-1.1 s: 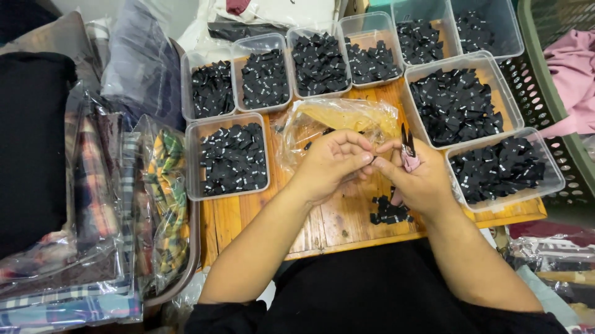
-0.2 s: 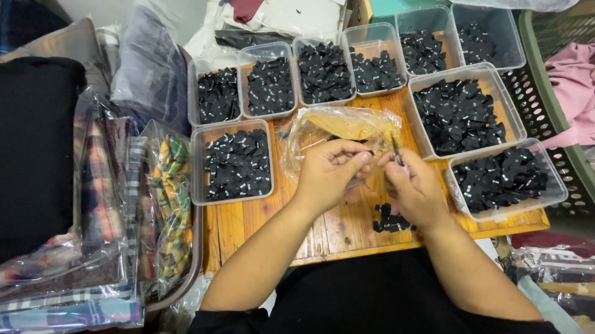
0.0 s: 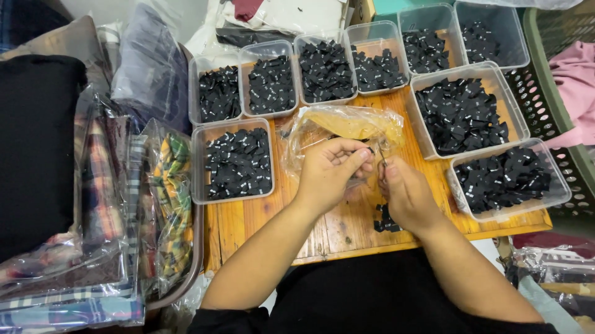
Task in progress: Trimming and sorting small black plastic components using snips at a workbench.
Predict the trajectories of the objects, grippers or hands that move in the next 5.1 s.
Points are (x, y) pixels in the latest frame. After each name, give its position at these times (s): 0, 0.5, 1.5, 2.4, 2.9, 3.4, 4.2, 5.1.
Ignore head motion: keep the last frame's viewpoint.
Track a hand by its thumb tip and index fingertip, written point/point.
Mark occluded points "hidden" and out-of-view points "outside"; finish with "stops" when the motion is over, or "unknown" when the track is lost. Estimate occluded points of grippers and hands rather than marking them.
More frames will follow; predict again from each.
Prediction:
pink-handled snips: (383, 161) (377, 159) (369, 160) (395, 159) (397, 159) (408, 152) (375, 164) (370, 162)
left hand: (367, 153)/(369, 148) (370, 153)/(371, 150) (363, 155)/(364, 153) (366, 161)/(368, 137) (368, 161)/(368, 134) (370, 162)/(371, 142) (365, 158)/(365, 154) (364, 161)/(364, 159)
right hand: (395, 164)/(380, 181) (387, 163)/(375, 179) (379, 165)/(376, 186) (375, 158)/(372, 150) (377, 162)/(376, 158) (380, 157)/(377, 152) (382, 171)/(376, 184) (377, 168)/(375, 186)

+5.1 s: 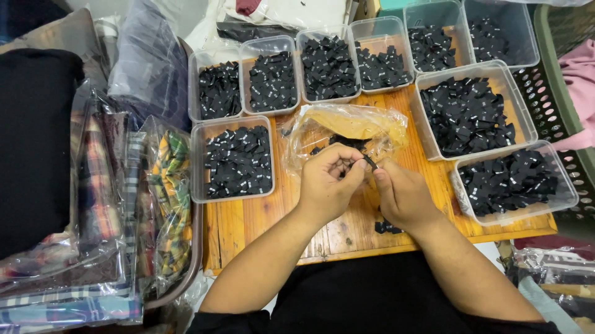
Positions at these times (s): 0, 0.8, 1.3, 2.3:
pink-handled snips: (372, 164) (412, 162) (497, 184) (406, 197)
small black component: (364, 159) (378, 165) (458, 177) hidden
left hand: (366, 164)/(366, 162) (371, 166)/(376, 155) (356, 160)/(346, 161) (343, 145)/(341, 141)
right hand: (379, 171)/(376, 188) (387, 166)/(385, 165) (468, 177)/(470, 178) (397, 205)/(401, 191)

